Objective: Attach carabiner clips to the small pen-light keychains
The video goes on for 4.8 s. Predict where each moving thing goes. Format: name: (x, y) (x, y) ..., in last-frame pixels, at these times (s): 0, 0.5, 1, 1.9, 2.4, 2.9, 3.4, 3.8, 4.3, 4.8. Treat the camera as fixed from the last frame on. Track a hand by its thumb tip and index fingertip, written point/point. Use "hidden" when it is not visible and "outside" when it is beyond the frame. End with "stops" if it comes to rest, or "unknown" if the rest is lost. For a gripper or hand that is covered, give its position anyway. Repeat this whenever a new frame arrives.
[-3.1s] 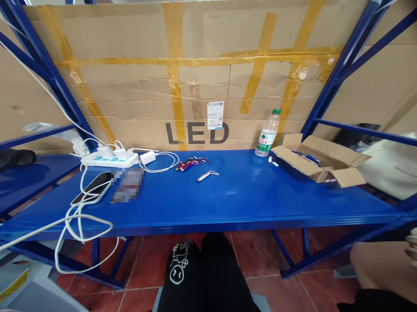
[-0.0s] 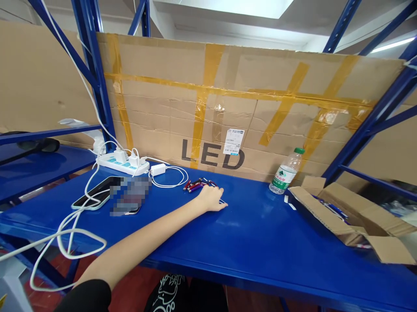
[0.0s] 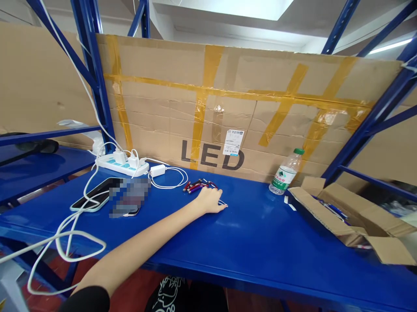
silver pen-light keychain: (222, 203) (221, 202) (224, 197) (223, 197) (223, 199) (226, 196) (230, 188) (233, 186) (240, 190) hidden
left hand: (226, 207)/(218, 199) (219, 199)/(217, 198) (218, 192)/(220, 191) (219, 193)/(216, 196) (220, 194)/(219, 198) (221, 193)/(220, 197) (222, 194)/(222, 192) (225, 200)/(224, 197) (223, 198)/(222, 193) (222, 197)/(223, 192)

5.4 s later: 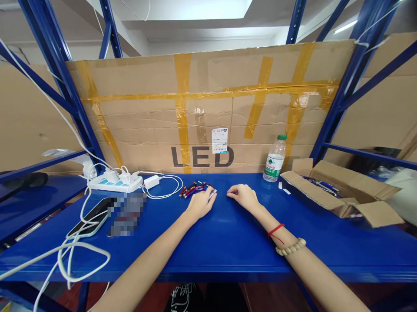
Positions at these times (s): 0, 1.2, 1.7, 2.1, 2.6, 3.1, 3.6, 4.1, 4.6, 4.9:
silver pen-light keychain: (212, 193) (231, 188) (236, 192) (234, 190) (232, 192) (231, 192) hidden hidden hidden hidden
purple pen-light keychain: hidden hidden hidden hidden hidden hidden (207, 188) (222, 192) stops
violet-blue pen-light keychain: hidden hidden hidden hidden hidden hidden (203, 189) (211, 190) (212, 195) hidden
left hand: (216, 194)/(214, 192) (212, 191)/(213, 186) (212, 191)/(213, 187) (211, 191)/(212, 187) (203, 193)/(200, 187) (200, 192)/(197, 185) (204, 188)/(203, 188) (211, 189)/(213, 191) (213, 192)/(214, 195) (210, 191)/(211, 194)
right hand: (229, 194)/(227, 195) (232, 190)/(232, 190) (241, 194)/(239, 191) (243, 186)/(238, 184) (235, 193)/(233, 190) (233, 192)/(230, 191) (226, 193)/(224, 190) (218, 191)/(217, 197) (217, 192)/(220, 203) (216, 196)/(212, 192)

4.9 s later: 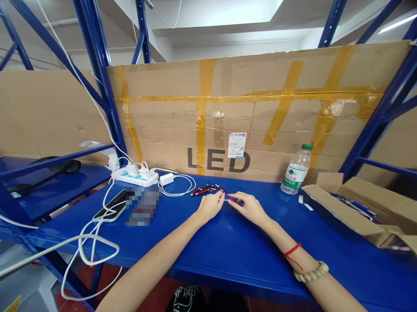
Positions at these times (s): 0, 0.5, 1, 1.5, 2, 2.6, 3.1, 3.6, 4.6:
purple pen-light keychain: (235, 200) (233, 204) (234, 204) (243, 192) (243, 192) (252, 195) hidden hidden (250, 195)
right hand: (230, 201)/(226, 196) (228, 205)/(232, 212) (229, 204)/(232, 211) (238, 191)/(235, 193) (239, 190)/(233, 190) (251, 193)/(249, 192) (235, 188)/(231, 189) (237, 188)/(234, 192) (260, 208)/(269, 211)

